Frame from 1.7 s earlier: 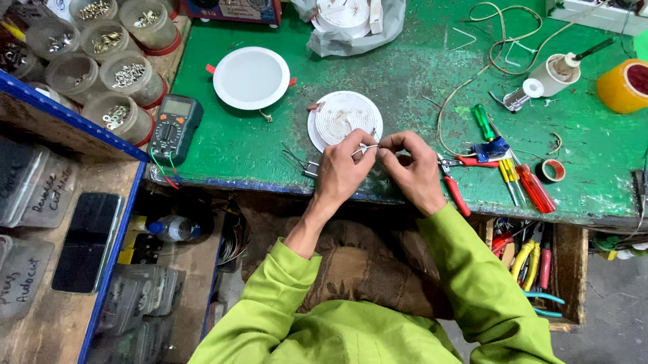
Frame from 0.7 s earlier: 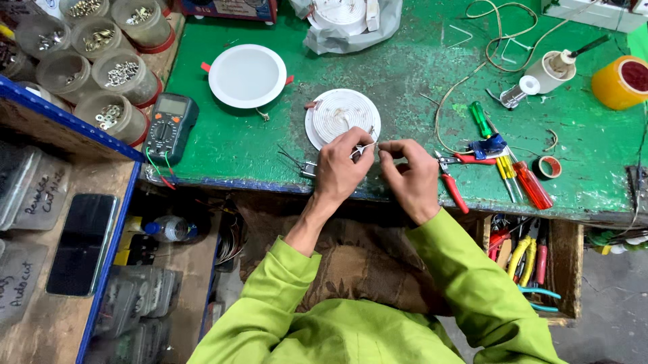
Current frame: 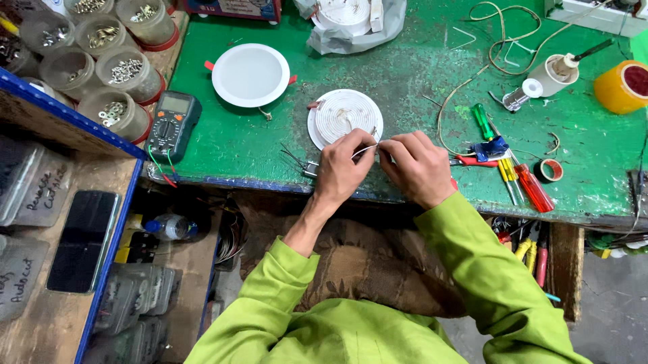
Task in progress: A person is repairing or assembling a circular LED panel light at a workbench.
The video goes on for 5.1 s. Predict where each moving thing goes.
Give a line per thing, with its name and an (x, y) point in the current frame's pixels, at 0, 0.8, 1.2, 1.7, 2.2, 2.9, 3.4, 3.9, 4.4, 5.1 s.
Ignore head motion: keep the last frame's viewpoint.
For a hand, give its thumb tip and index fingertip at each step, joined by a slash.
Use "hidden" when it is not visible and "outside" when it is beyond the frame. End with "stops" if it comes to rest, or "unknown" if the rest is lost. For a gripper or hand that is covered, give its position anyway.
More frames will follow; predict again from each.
small LED driver with red and white wires: (311, 169) (309, 168) (308, 168) (308, 168) (308, 168) (314, 170) (317, 175) (351, 186) (375, 187) (399, 184)
left hand: (372, 148)/(374, 145) (373, 149)/(375, 147) (372, 154)/(376, 150) (373, 152)/(373, 149) (371, 153)/(374, 149) (277, 169)/(290, 145) (296, 179)/(301, 178) (346, 208)/(343, 203) (365, 207)/(371, 199) (392, 211)/(415, 191)
right hand: (383, 149)/(382, 145) (391, 152)/(389, 147) (380, 153)/(387, 150) (389, 149)/(392, 141) (380, 148)/(382, 144) (403, 183)/(403, 169) (382, 154)/(388, 140) (367, 124)/(367, 116) (387, 127)/(385, 111) (439, 182)/(437, 161)

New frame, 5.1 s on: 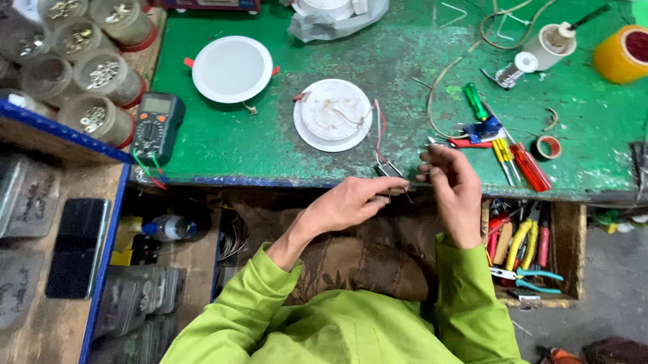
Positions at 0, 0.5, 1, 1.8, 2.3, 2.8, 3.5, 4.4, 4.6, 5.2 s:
small LED driver with red and white wires: (389, 173) (402, 175) (411, 184) (401, 172) (400, 173) (400, 178) (405, 179) (398, 175) (397, 167) (397, 165)
blue and white corded test socket: (483, 129) (483, 129) (483, 129) (483, 129) (486, 125) (462, 176) (452, 184) (447, 181) stops
left hand: (384, 201)/(406, 179) (411, 188)/(420, 181) (422, 190)/(435, 187) (419, 171)/(421, 166) (423, 172)/(424, 167) (422, 176)/(425, 170) (425, 182)/(428, 175) (422, 194)/(423, 189) (421, 187)/(424, 187) (421, 187)/(419, 190)
right hand: (432, 168)/(429, 146) (415, 201)/(420, 188) (429, 194)/(433, 187) (459, 173)/(455, 159) (489, 135)/(490, 112) (477, 183)/(469, 166) (458, 188)/(462, 169) (451, 190)/(458, 170) (450, 191)/(457, 170) (445, 194)/(450, 171)

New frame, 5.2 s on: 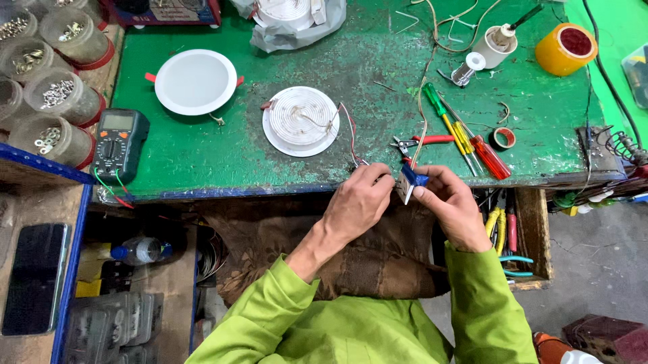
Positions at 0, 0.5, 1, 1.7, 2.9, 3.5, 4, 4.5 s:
small LED driver with red and white wires: (363, 166) (362, 167) (361, 167) (352, 173) stops
blue and white corded test socket: (411, 182) (412, 183) (410, 185) (407, 186) (410, 180) (409, 182) (453, 144) (448, 142)
left hand: (389, 185)/(387, 188) (389, 186)/(387, 190) (389, 187)/(387, 189) (388, 188)/(386, 187) (390, 187)/(387, 187) (388, 185)/(386, 186) (375, 185)/(385, 178) (304, 156)/(305, 138)
right hand: (412, 190)/(415, 168) (407, 194)/(414, 172) (401, 196)/(411, 175) (401, 197)/(409, 175) (405, 189)/(413, 168) (405, 194)/(412, 171) (455, 155)/(456, 136) (452, 149)/(448, 121)

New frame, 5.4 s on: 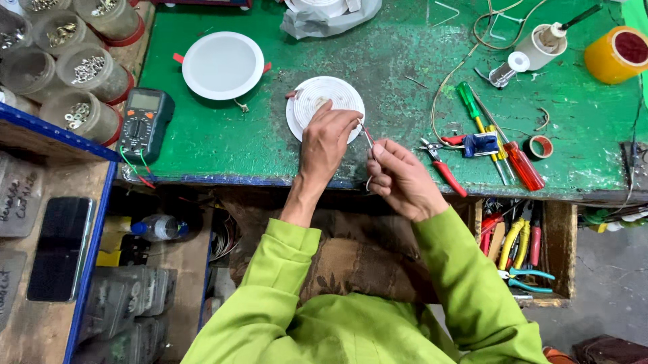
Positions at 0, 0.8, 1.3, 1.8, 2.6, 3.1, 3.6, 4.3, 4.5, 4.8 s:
white round LED panel light with ribbed back: (325, 109) (338, 73) hidden hidden hidden hidden hidden hidden hidden hidden
white round LED panel light with red clips: (223, 66) (223, 66) (223, 66) (214, 60) (301, 109) (310, 111) stops
small LED driver with red and white wires: (377, 180) (409, 284) (410, 268) (394, 250) (404, 255) (389, 223) (368, 172) (354, 174) stops
left hand: (358, 120)/(364, 114) (338, 12)/(339, 23) (256, 17)/outside (241, 80)/(238, 73) (300, 156)/(271, 130) (310, 163)/(314, 138) (338, 141)/(346, 133) (336, 114)/(337, 108) (338, 113)/(339, 108) (336, 118)/(338, 110)
right hand: (374, 146)/(370, 151) (419, 261)/(413, 269) (435, 237)/(428, 242) (428, 227)/(423, 233) (429, 233)/(427, 236) (412, 199)/(410, 198) (378, 151)/(375, 149) (347, 157)/(351, 153) (341, 158)/(346, 152) (340, 159)/(344, 152)

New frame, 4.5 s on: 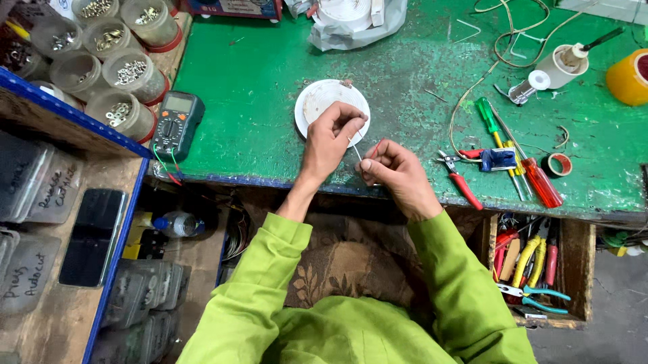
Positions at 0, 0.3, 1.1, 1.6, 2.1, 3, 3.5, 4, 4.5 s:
left hand: (360, 119)/(361, 114) (358, 123)/(360, 116) (366, 126)/(368, 119) (360, 128)/(364, 123) (362, 132)/(363, 130) (360, 125)/(362, 123) (364, 123)/(365, 118) (367, 128)/(369, 123) (367, 132)/(369, 130)
right hand: (361, 162)/(365, 157) (359, 163)/(363, 157) (363, 147)/(360, 145) (356, 141)/(362, 141) (367, 129)/(368, 128) (375, 127)/(372, 121) (377, 121)/(372, 118) (377, 126)/(380, 124) (376, 130)/(380, 129)

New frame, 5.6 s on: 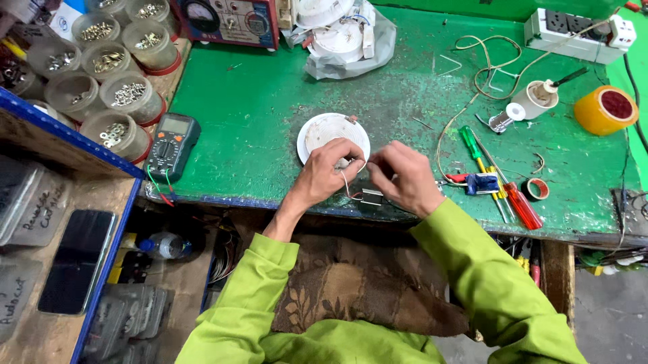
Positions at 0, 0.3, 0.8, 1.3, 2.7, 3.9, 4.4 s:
left hand: (363, 162)/(364, 161) (362, 165)/(363, 164) (359, 159)/(360, 158) (360, 161)/(361, 161) (361, 144)/(358, 141) (365, 151)/(366, 147) (367, 154)/(365, 151)
right hand: (369, 163)/(372, 163) (369, 166)/(368, 168) (370, 162)/(366, 157) (371, 169)/(373, 161) (347, 180)/(353, 178) (366, 159)/(372, 162) (387, 152)/(383, 147)

